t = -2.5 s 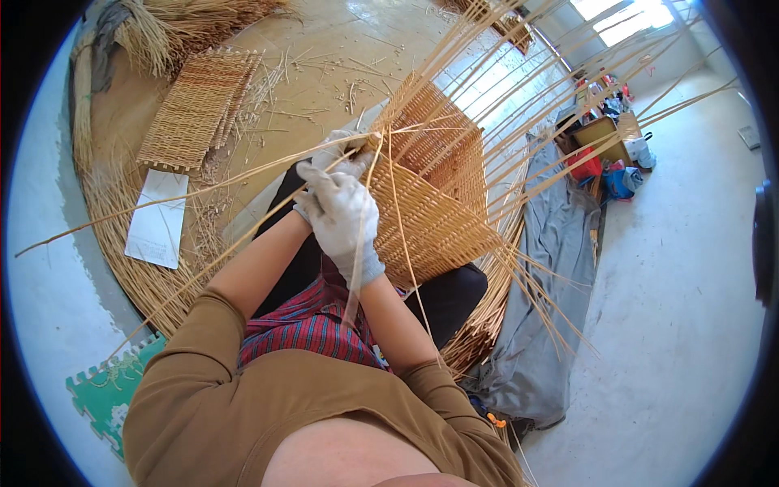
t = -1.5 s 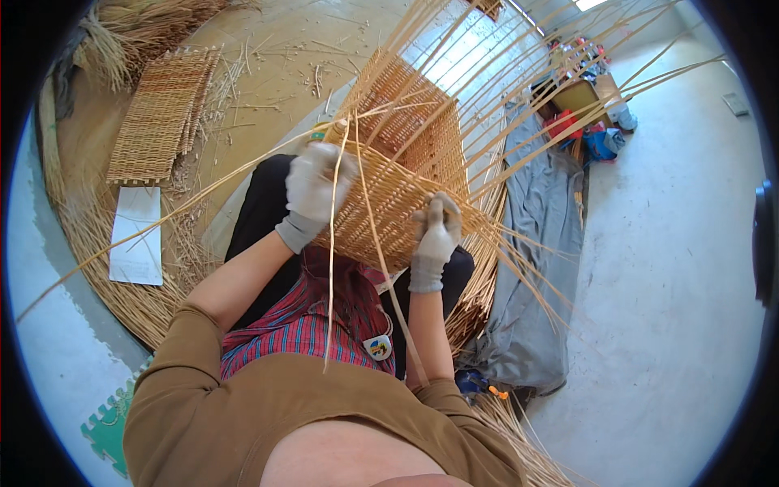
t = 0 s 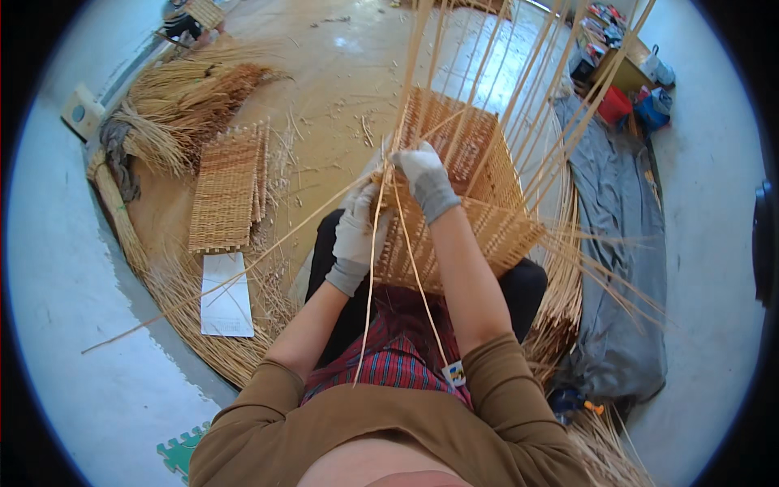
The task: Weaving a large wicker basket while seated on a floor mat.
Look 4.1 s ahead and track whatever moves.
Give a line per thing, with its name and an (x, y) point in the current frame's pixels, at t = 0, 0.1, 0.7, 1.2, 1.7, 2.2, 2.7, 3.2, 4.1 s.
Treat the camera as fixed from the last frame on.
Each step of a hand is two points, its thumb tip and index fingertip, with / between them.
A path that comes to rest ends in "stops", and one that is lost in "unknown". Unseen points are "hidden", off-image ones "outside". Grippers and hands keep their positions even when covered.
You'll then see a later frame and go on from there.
large wicker basket: (460, 201) (453, 198) (455, 206) (455, 205) (439, 206) (440, 202) (445, 205) (440, 196) (438, 199)
left hand: (385, 212)/(373, 183) (378, 214)/(368, 187) (367, 195)/(372, 179) (373, 196)/(367, 187) (411, 237)/(409, 189) (458, 231)/(472, 191) (511, 237)/(526, 208) (507, 225)/(522, 208) (366, 191)/(369, 174)
right hand: (390, 158)/(401, 154) (383, 169)/(390, 166) (402, 138)/(427, 115) (425, 161)/(413, 156) (460, 150)/(466, 134) (498, 162)/(517, 132) (562, 215)/(583, 208) (549, 206)/(555, 202) (418, 231)/(409, 226)

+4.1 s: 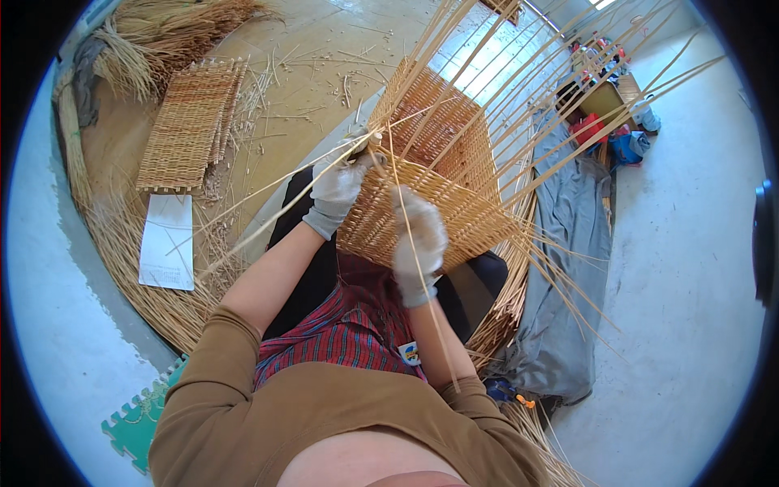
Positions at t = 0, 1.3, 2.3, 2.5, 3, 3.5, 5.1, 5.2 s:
large wicker basket: (428, 177) (421, 177) (441, 184) (452, 186) (435, 177) (434, 175) (420, 161) (422, 165)
left hand: (356, 150)/(363, 133) (461, 217)/(486, 193) (370, 163)/(358, 142) (370, 169)/(365, 145) (384, 165)/(394, 136) (408, 158)/(406, 131) (391, 161)/(388, 149) (392, 165)/(388, 155)
right hand: (406, 205)/(397, 197) (528, 170)/(561, 155) (424, 121)/(422, 99) (460, 142)/(461, 112) (486, 193)/(468, 180) (477, 171)/(505, 151) (428, 187)/(416, 181) (429, 176)/(422, 169)

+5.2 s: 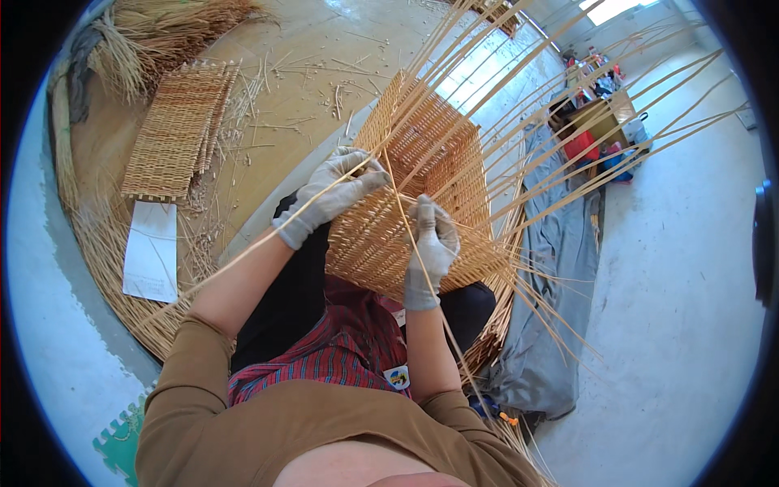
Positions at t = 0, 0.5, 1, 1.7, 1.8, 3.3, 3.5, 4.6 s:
large wicker basket: (414, 189) (430, 201) (419, 199) (405, 193) (409, 196) (406, 197) (418, 199) (460, 202)
left hand: (383, 189)/(379, 176) (404, 205)/(395, 184) (359, 180)/(342, 152) (407, 197)/(377, 176) (420, 188)/(379, 171) (382, 170)/(392, 158) (374, 193)/(398, 182) (394, 285)/(400, 275)
right hand: (420, 201)/(414, 192) (455, 226)/(464, 215) (448, 275)/(460, 254) (466, 210)/(464, 198) (476, 171)/(485, 150) (451, 154)/(485, 125) (467, 238)/(482, 221) (392, 298)/(396, 289)

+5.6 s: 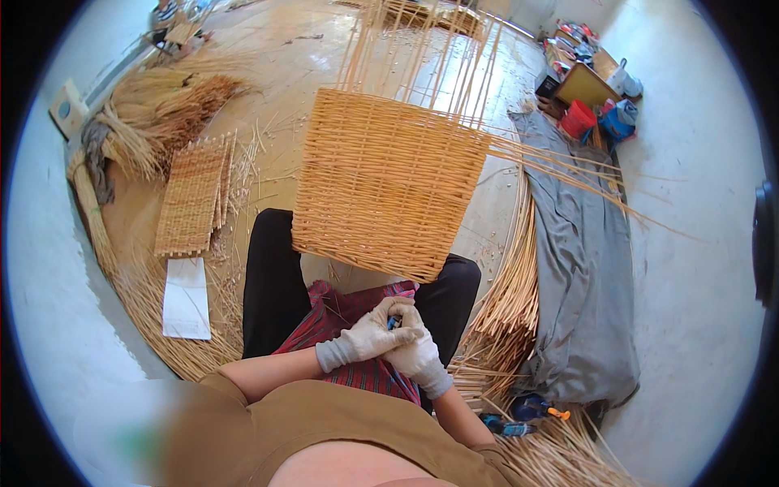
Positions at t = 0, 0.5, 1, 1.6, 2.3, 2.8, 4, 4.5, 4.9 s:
small tape measure: (393, 323) hidden hidden hidden (353, 272) (353, 316) (346, 278) stops
red-handled pruning shears: hidden hidden hidden hidden hidden hidden (497, 344) (457, 354) (492, 326)
left hand: (416, 333)/(413, 303) (373, 261)/(369, 260) (395, 142)/(402, 124) (379, 117)/(387, 91) (357, 230)/(364, 223) (365, 321)/(367, 320) (348, 240)/(357, 248) (349, 247)/(351, 243) (346, 249)/(347, 245)
right hand: (374, 344)/(390, 312) (400, 189)/(414, 171) (432, 138)/(425, 123) (407, 130)/(428, 104) (359, 290)/(364, 272) (473, 324)/(479, 317) (491, 343)/(480, 338) (441, 347)/(473, 327) (471, 320)/(488, 305)

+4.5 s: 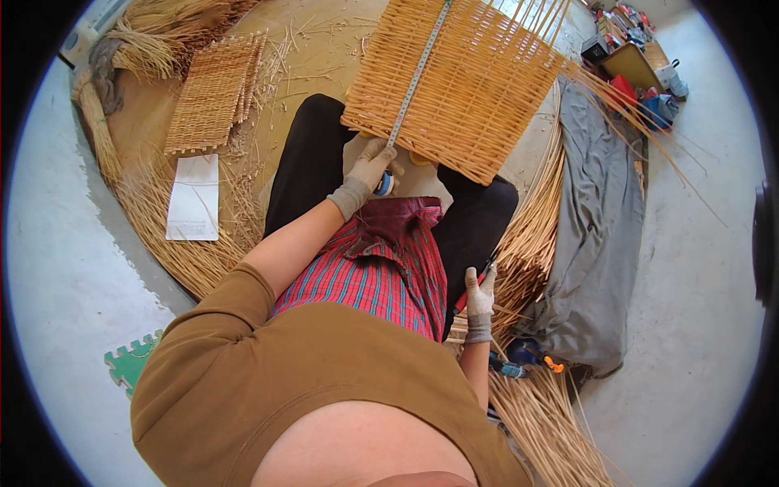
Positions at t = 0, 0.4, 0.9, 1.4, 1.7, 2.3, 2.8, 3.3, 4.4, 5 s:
large wicker basket: (453, 83) (453, 83) (453, 83) (453, 83) (453, 83) (453, 83) (453, 83) (453, 83) (436, 115) (449, 117)
small tape measure: (383, 184) (382, 185) (385, 182) (424, 206) (422, 203) (427, 207) (429, 208) (443, 217) hidden hidden
red-handled pruning shears: (478, 280) (524, 256) (515, 245) (516, 242) (515, 242) (515, 244) (515, 244) (518, 246) (495, 241) (479, 184)
left hand: (393, 147)/(393, 144) (389, 149)/(389, 146) (393, 151)/(394, 159) (434, 170)/(435, 179) (432, 168)/(434, 173) (435, 172)/(440, 182) (441, 172)/(445, 182) (461, 180)/(461, 192) (446, 202)/(447, 209) (481, 130)/(484, 118)
right hand: (466, 268)/(497, 256) (506, 245)/(522, 235) (500, 238)/(502, 229) (499, 236)/(500, 230) (500, 235)/(502, 229) (500, 238)/(499, 232) (499, 237)/(498, 230) (502, 239)/(502, 232) (478, 246)/(499, 235) (463, 187)/(458, 188)

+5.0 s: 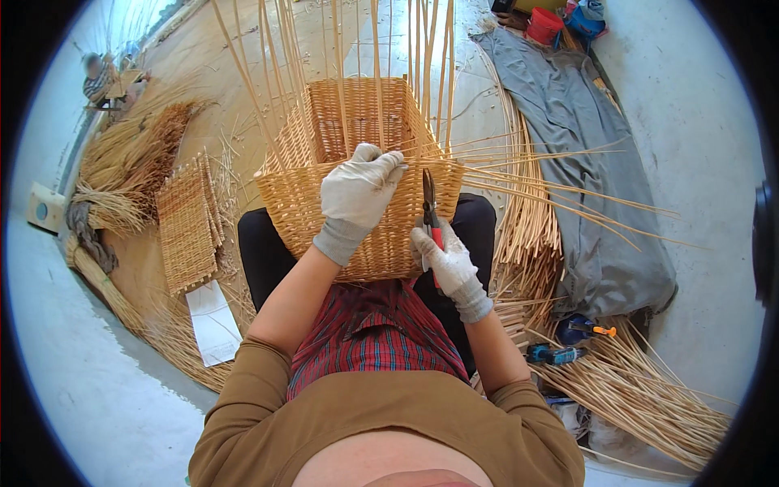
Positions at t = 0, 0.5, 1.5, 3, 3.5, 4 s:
red-handled pruning shears: (431, 217) (439, 211) (413, 139) (462, 129) (460, 133) (520, 170)
left hand: (400, 169)/(398, 156) (398, 164)/(396, 151) (333, 176)/(325, 161) (379, 193)/(378, 156) (418, 203)/(428, 173) (419, 214)/(419, 200)
right hand: (413, 232)/(416, 229) (421, 228)/(423, 230) (443, 130)/(436, 100) (493, 103)/(482, 96) (486, 108)/(472, 98) (520, 183)/(530, 159)

